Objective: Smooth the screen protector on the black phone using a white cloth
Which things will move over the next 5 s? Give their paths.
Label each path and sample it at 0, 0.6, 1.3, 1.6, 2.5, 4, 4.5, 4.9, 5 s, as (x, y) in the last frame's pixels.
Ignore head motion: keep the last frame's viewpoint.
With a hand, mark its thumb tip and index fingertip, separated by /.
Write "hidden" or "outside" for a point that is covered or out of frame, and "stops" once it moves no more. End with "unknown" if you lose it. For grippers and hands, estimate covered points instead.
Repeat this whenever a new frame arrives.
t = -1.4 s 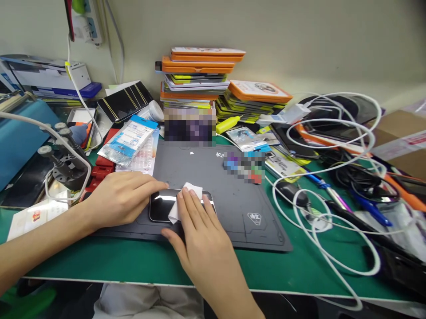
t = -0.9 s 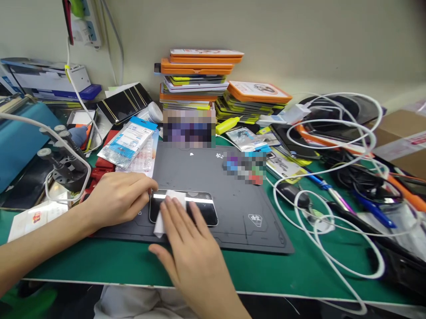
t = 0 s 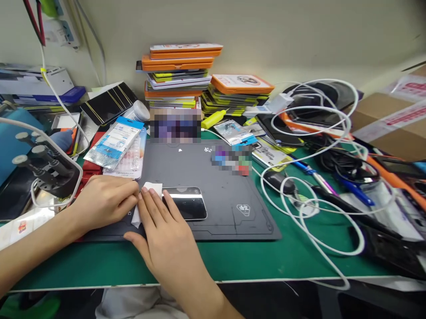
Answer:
white cloth: (147, 198) (191, 207) (146, 202) (167, 196) (192, 207) (191, 216) (192, 218) (194, 215) (195, 215)
right hand: (126, 232)/(137, 196) (175, 233)/(186, 202) (118, 240)/(138, 200) (147, 223)/(158, 192) (172, 232)/(185, 203) (180, 244)/(182, 211) (180, 244)/(182, 210) (180, 240)/(182, 209) (180, 239)/(182, 209)

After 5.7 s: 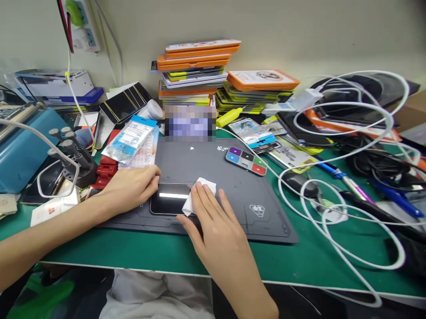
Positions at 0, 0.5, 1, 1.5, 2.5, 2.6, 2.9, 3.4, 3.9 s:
white cloth: (198, 194) (159, 189) (182, 208) (195, 200) (204, 208) (199, 208) (162, 202) (190, 190) (197, 209)
left hand: (157, 177)/(156, 179) (147, 176)/(143, 184) (150, 183)/(144, 191) (151, 185)/(144, 191) (148, 181)/(143, 187) stops
right hand: (178, 217)/(191, 188) (134, 222)/(152, 184) (166, 236)/(175, 206) (177, 223)/(190, 195) (185, 233)/(197, 204) (176, 236)/(191, 205) (135, 233)/(154, 201) (170, 210)/(182, 184) (171, 237)/(190, 205)

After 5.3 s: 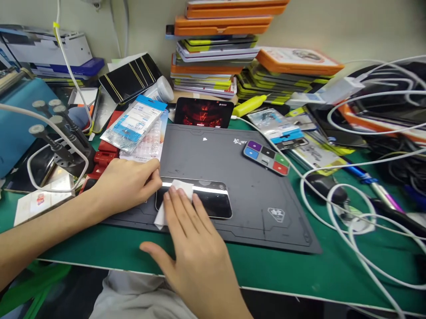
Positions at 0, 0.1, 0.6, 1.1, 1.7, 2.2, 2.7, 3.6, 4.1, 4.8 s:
white cloth: (173, 198) (163, 194) (202, 189) (208, 208) (162, 188) (211, 197) (180, 205) (208, 208) (161, 186) (236, 208)
left hand: (154, 172)/(148, 178) (153, 171)/(149, 177) (153, 173)/(147, 179) (153, 174)/(148, 180) (151, 172)/(146, 179) (152, 173)/(147, 180) (152, 173)/(146, 180) (154, 173)/(148, 180) (150, 171)/(145, 175) (173, 206)/(181, 187)
right hand: (140, 242)/(165, 197) (130, 237)/(155, 193) (185, 216)/(193, 184) (185, 242)/(201, 206) (136, 219)/(152, 185) (189, 223)/(205, 192) (150, 238)/(172, 201) (181, 236)/(199, 202) (136, 216)/(152, 183) (240, 220)/(227, 204)

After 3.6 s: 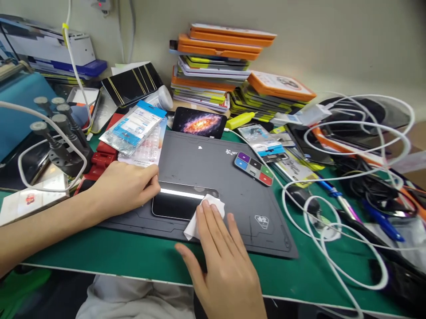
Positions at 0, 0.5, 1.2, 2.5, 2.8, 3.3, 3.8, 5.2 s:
white cloth: (203, 214) (159, 190) (229, 214) (242, 211) (242, 212) (241, 210) (242, 211) (205, 212)
clear screen protector: (184, 202) (184, 202) (184, 202) (193, 201) (193, 202) (193, 201) (194, 200) (155, 144)
left hand: (152, 177)/(145, 183) (148, 174)/(143, 178) (170, 210)/(178, 192) (164, 209)/(176, 192) (160, 208)/(175, 192) (159, 206)/(174, 193) (159, 204)/(176, 192) (142, 143)/(169, 147)
right hand: (176, 241)/(195, 208) (133, 220)/(150, 187) (232, 226)/(221, 210) (235, 214)/(233, 208) (235, 213)/(234, 208) (236, 213)/(233, 208) (236, 213)/(234, 208) (193, 232)/(204, 204)

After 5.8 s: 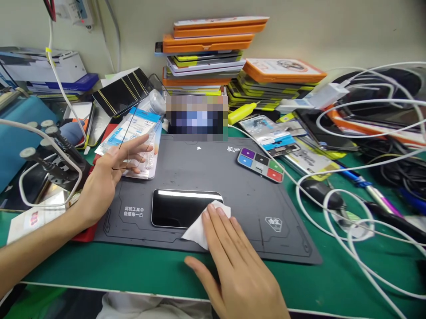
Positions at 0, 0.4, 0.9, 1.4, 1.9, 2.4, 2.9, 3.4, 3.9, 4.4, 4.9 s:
white cloth: (205, 222) (197, 222) (184, 222) (165, 222) (148, 211) (208, 231) (259, 215) (272, 207) stops
clear screen protector: (141, 131) (143, 127) (141, 126) (136, 116) (135, 117) (169, 161) (195, 201) (192, 205) stops
left hand: (117, 144)/(146, 137) (121, 147)/(147, 138) (121, 146)/(144, 134) (120, 143)/(133, 125) (120, 144)/(135, 128) (157, 188)/(170, 158) (166, 215)/(183, 198) (165, 217)/(181, 200) (167, 218)/(181, 201) stops
right hand: (186, 253)/(204, 213) (172, 254)/(195, 213) (156, 254)/(180, 211) (134, 259)/(161, 210) (124, 249)/(145, 206) (222, 247)/(203, 227) (255, 211)/(250, 181) (215, 222)/(221, 188) stops

